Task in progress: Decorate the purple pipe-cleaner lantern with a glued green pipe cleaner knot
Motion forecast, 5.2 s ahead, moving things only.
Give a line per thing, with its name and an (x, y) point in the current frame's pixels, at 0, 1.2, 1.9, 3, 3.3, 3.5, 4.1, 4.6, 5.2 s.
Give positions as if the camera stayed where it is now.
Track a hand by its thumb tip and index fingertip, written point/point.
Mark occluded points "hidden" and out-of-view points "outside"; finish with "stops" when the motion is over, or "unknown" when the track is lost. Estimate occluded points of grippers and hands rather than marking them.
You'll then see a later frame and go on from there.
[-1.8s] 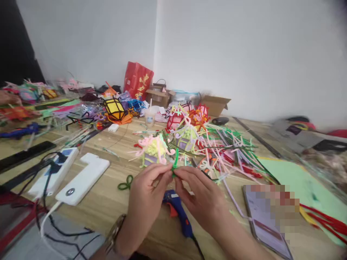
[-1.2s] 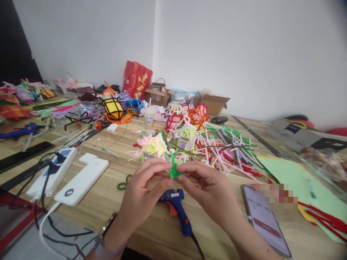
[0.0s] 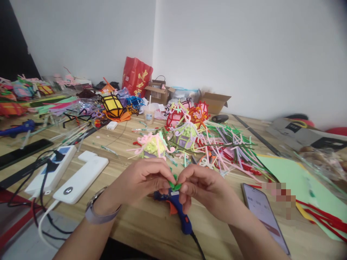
bright green pipe cleaner knot: (175, 186) (175, 175) (177, 170) (169, 158) (176, 158) (180, 163) (186, 174) (189, 175) (183, 175)
black scissors: hidden hidden hidden (199, 172) (210, 172) (207, 182) (204, 186) (201, 187) (207, 172)
left hand: (174, 185)/(174, 189) (176, 172)/(174, 173) (175, 175)/(178, 162) (172, 161)/(168, 157) (180, 161)/(175, 158) (184, 165)/(180, 165) (187, 174)/(182, 171) (193, 180)/(182, 175) (188, 175)/(184, 173)
right hand: (179, 186)/(180, 189) (180, 184)/(179, 188) (178, 172)/(180, 179) (203, 180)/(200, 168) (203, 179)/(201, 163) (193, 184)/(196, 177) (184, 190)/(189, 185) (184, 190)/(187, 185) (205, 175)/(206, 166)

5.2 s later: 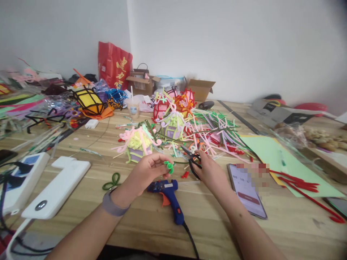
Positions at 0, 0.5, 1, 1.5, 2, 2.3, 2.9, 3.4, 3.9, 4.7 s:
bright green pipe cleaner knot: (169, 168) (164, 161) (123, 148) (140, 154) (144, 154) (160, 160) (167, 164) (164, 165) (168, 159) (169, 163)
blue hot glue gun: (170, 191) (170, 191) (177, 193) (199, 154) (177, 182) (174, 191) stops
left hand: (174, 167)/(171, 165) (167, 162)/(163, 158) (131, 151)/(128, 147) (143, 155)/(144, 150) (148, 152)/(148, 152) (162, 157)/(160, 157) (170, 162)/(169, 159) (164, 162)/(163, 165) (166, 159)/(169, 154) (166, 163)/(165, 160)
right hand: (193, 163)/(194, 154) (183, 182)/(191, 188) (180, 214)/(187, 206) (207, 169)/(195, 164) (181, 190)/(176, 188) (171, 200)/(170, 197) (169, 170)/(162, 158) (165, 168)/(157, 165) (171, 162)/(166, 156) (172, 167)/(165, 159)

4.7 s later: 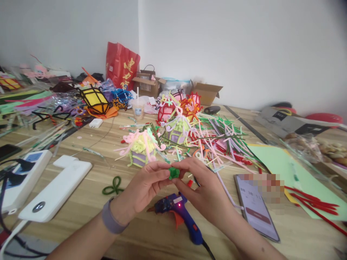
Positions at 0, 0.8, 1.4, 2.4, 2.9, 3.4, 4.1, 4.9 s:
bright green pipe cleaner knot: (174, 173) (174, 171) (173, 171) (169, 174) (168, 174) (169, 175) (166, 171) (167, 175)
right hand: (177, 177)/(170, 168) (178, 176)/(172, 168) (178, 176)/(171, 169) (174, 174)/(171, 176) (171, 174)/(171, 183) (168, 174)/(173, 183) (171, 165)/(172, 174) (170, 175)/(171, 181)

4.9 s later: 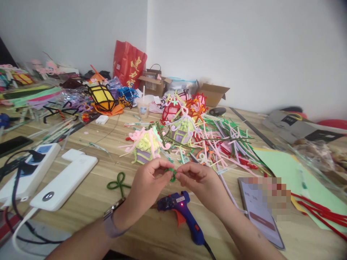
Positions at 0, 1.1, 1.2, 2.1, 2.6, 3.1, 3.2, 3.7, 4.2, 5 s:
bright green pipe cleaner knot: (172, 174) (171, 165) (172, 167) (171, 167) (171, 168) (174, 173) (174, 173) (175, 177) (173, 169) (175, 165)
left hand: (172, 172)/(173, 169) (175, 164)/(172, 159) (175, 166)/(169, 162) (175, 168)/(166, 165) (174, 168)/(165, 165) (178, 174)/(171, 167) (179, 175)/(171, 170) (180, 178)/(168, 171) (178, 168)/(175, 172) (180, 168)/(179, 166)
right hand: (175, 174)/(175, 179) (176, 169)/(177, 174) (179, 167)/(178, 172) (178, 171)/(176, 179) (178, 171)/(178, 179) (180, 173)/(177, 177) (179, 175)/(178, 179) (177, 179)/(178, 180) (178, 169)/(177, 171) (178, 165)/(180, 172)

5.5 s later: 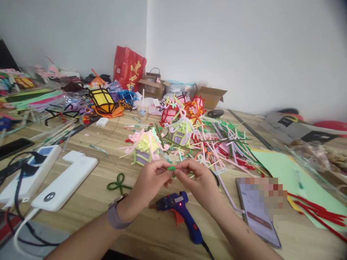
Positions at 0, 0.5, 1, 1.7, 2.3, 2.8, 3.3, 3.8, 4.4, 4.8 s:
bright green pipe cleaner knot: (171, 169) (174, 175) (179, 166) (174, 165) (176, 175) (179, 168) (171, 171) (172, 176) (171, 172) (172, 175)
left hand: (180, 171)/(177, 172) (183, 177)/(180, 180) (180, 165)/(180, 162) (175, 162)/(175, 164) (176, 171)/(174, 173) (181, 174)/(179, 167) (175, 172)/(174, 175) (173, 176)/(176, 176) (174, 171)/(174, 172) (176, 173)/(175, 179)
right hand: (176, 170)/(175, 173) (177, 177)/(177, 178) (180, 163)/(182, 168) (180, 163)/(181, 163) (175, 167)/(176, 174) (182, 163)/(183, 167) (177, 174)/(170, 163) (176, 172)/(170, 175) (174, 172)/(173, 172) (177, 172)/(170, 170)

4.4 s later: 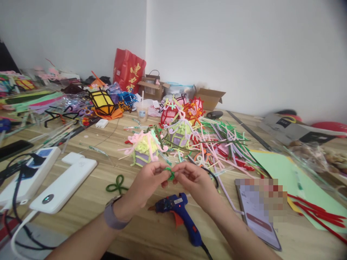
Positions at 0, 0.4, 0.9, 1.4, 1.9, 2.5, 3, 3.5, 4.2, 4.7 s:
left hand: (173, 172)/(173, 173) (175, 174)/(174, 180) (174, 175)/(176, 178) (173, 176)/(175, 180) (176, 173)/(176, 174) (178, 179)/(179, 180) (177, 179)/(179, 181) (173, 169)/(174, 170) (174, 168)/(173, 165) (170, 171)/(170, 165)
right hand: (173, 173)/(171, 173) (176, 173)/(169, 171) (175, 175)/(170, 176) (175, 175)/(170, 179) (178, 175)/(173, 166) (175, 176)/(169, 177) (174, 175)/(170, 178) (174, 169)/(172, 166) (176, 174)/(174, 166) (178, 171)/(177, 172)

